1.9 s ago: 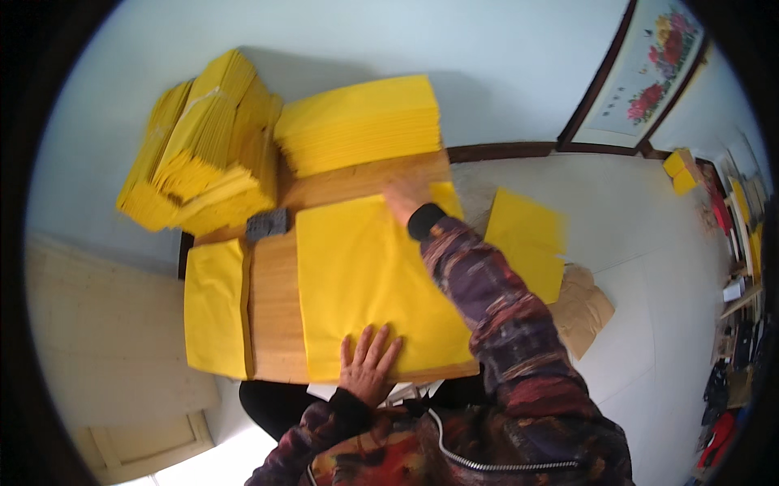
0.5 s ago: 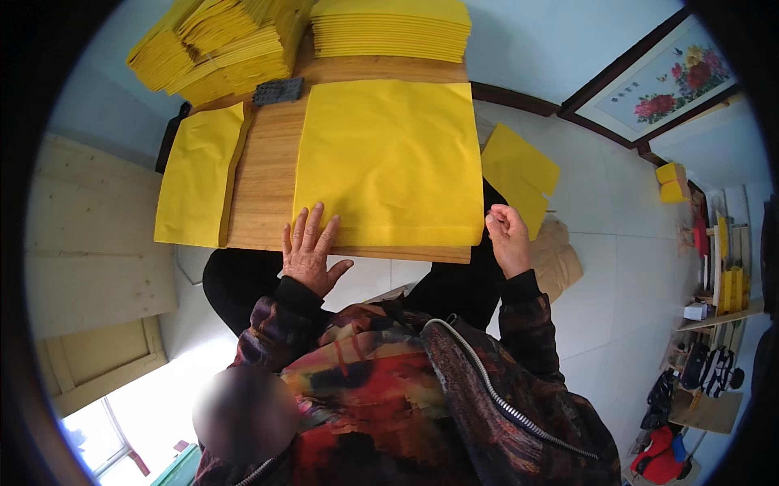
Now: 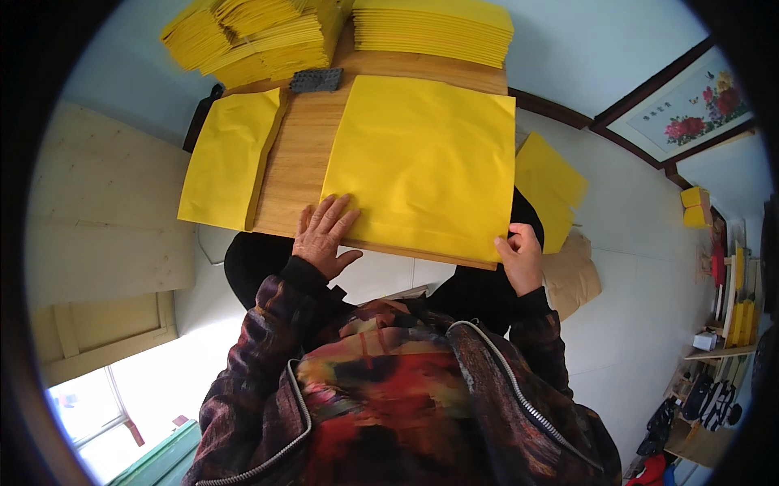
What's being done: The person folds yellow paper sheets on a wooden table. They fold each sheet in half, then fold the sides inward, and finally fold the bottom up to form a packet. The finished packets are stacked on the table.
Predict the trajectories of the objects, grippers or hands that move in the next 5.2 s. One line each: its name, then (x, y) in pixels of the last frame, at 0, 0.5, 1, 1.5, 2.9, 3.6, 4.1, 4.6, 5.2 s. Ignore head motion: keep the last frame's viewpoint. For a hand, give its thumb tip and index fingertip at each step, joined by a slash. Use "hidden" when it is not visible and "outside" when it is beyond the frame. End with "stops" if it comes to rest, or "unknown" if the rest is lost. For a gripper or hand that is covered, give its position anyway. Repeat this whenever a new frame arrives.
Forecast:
left hand: (358, 254)/(355, 210) (366, 266)/(369, 233) (382, 279)/(393, 250) (382, 278)/(390, 249) (384, 229)/(403, 196) (327, 250)/(346, 209) (325, 246)/(331, 221) (315, 220)/(319, 212) (324, 180)/(322, 179)
right hand: (497, 240)/(509, 230) (500, 238)/(506, 218) (506, 231)/(498, 221) (490, 212)/(485, 211) (454, 234)/(449, 211) (509, 253)/(492, 229) (496, 269)/(486, 242) (494, 253)/(491, 240) (497, 210)/(505, 218)

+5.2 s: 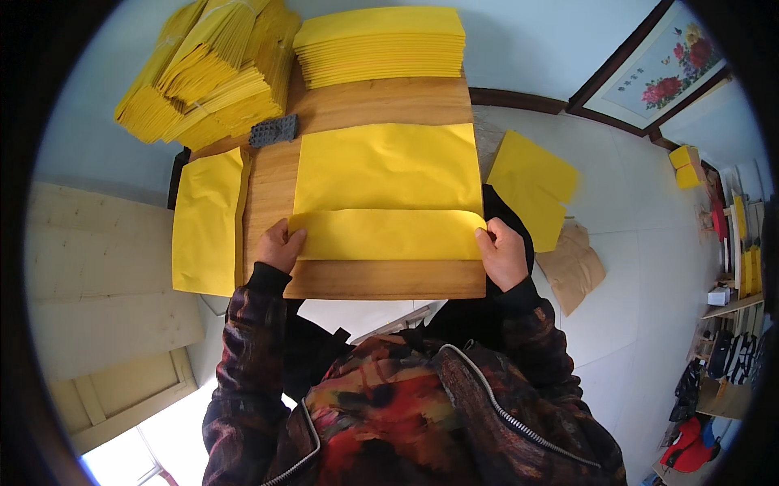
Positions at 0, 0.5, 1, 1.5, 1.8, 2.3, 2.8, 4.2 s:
left hand: (302, 231)/(301, 228) (304, 226)/(294, 230) (307, 222)/(295, 229) (308, 222)/(295, 228) (307, 222)/(296, 226) (307, 223)/(295, 224) (310, 222)/(295, 212) (350, 251)/(328, 217)
right hand: (479, 231)/(488, 238) (482, 226)/(488, 232) (482, 223)/(490, 230) (481, 219)/(490, 226) (480, 218)/(489, 224) (479, 216)/(490, 223) (477, 219)/(474, 211) (348, 294)/(351, 244)

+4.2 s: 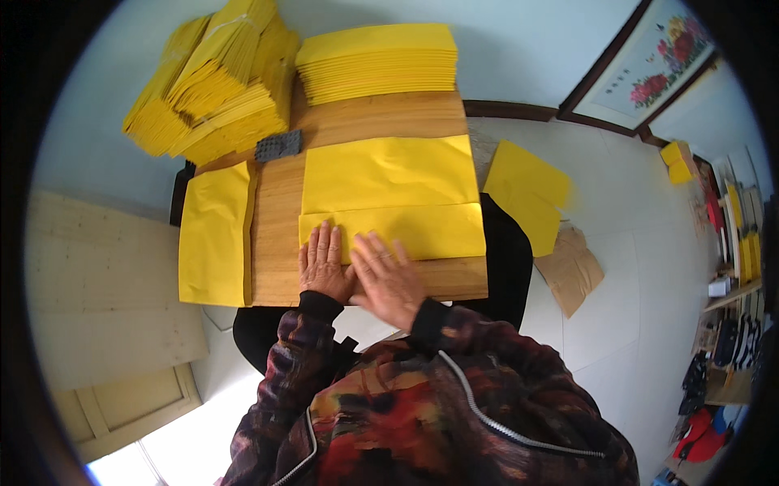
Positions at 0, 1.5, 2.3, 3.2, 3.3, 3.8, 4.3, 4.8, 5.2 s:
yellow paper sheet: (391, 199) (390, 195) (391, 203) (371, 210) (371, 210) (377, 215) (396, 231) (386, 233) (381, 242)
left hand: (355, 261)/(333, 228) (365, 254)/(338, 223) (333, 256)/(312, 230) (361, 290)/(351, 267) (371, 291)/(364, 268) (360, 263)/(353, 234) (384, 233)/(379, 205) (356, 220)/(337, 192) (354, 219)/(344, 192)

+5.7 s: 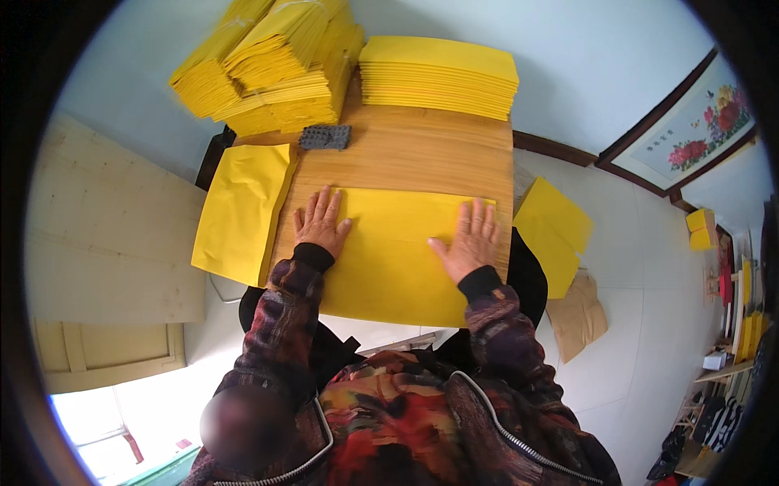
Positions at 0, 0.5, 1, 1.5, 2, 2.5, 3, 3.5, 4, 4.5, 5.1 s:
yellow paper sheet: (402, 255) (400, 251) (406, 251) (398, 253) (406, 253) (412, 264) (409, 266) (409, 277) (410, 279) (410, 268) (411, 254)
left hand: (350, 222)/(338, 192) (350, 220)/(338, 190) (352, 216)/(338, 187) (353, 225)/(336, 195) (333, 311)/(338, 272) (324, 302)/(337, 286) (322, 303)/(336, 283) (324, 303)/(329, 287) (325, 303)/(332, 287) (327, 294)/(330, 285) (322, 261)/(314, 269)
right hand: (431, 241)/(467, 203) (385, 226)/(413, 186) unknown

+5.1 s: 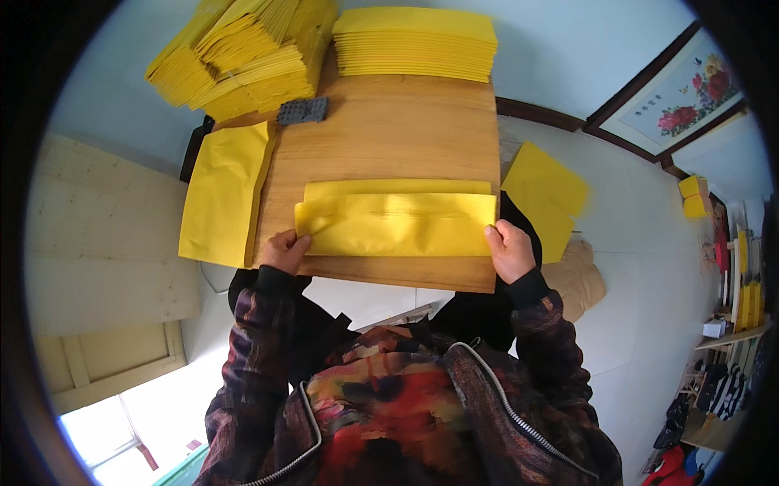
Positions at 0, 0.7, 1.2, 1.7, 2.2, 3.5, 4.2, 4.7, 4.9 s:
left hand: (308, 237)/(301, 246) (310, 237)/(301, 246) (311, 235)/(303, 241) (311, 235)/(302, 238) (319, 239)/(307, 243) (316, 239)/(309, 221) (313, 239)/(306, 222) (358, 238)/(356, 212) (430, 244)/(423, 207)
right hand: (486, 229)/(494, 236) (488, 222)/(497, 227) (487, 221)/(497, 226) (484, 220)/(495, 224) (491, 219)/(501, 224) (368, 290)/(359, 246) (396, 256)/(411, 209) (425, 239)/(443, 199) (430, 237)/(445, 197)

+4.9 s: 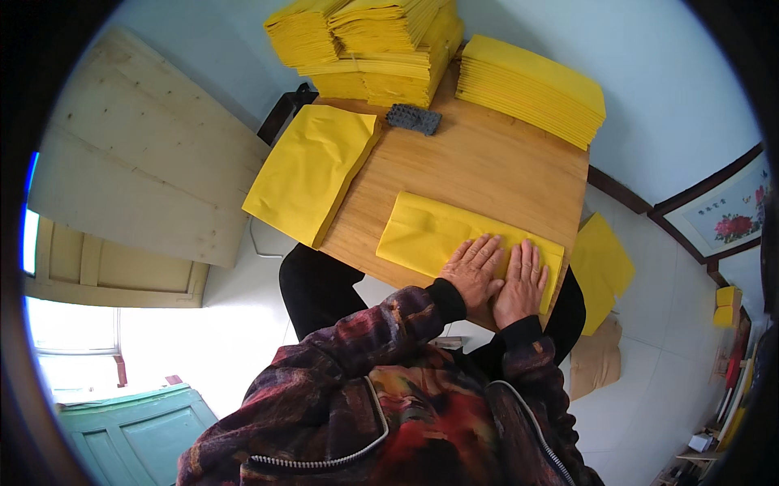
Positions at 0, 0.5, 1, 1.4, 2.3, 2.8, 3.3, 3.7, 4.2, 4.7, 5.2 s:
yellow paper sheet: (470, 247) (472, 252) (470, 252) (473, 252) (474, 249) (470, 250) (477, 248) (476, 250) (478, 249) (458, 257) (435, 272)
left hand: (492, 284)/(497, 248) (429, 247)/(423, 210) stops
right hand: (493, 278)/(519, 246) (459, 275)/(486, 242) (491, 277)/(529, 246) (476, 267)/(501, 234) (436, 259)/(457, 223) (510, 272)/(541, 242) (516, 276)/(545, 244) (422, 268)/(438, 230) (532, 272)/(562, 246) (493, 259)/(506, 231) (461, 274)/(461, 265)

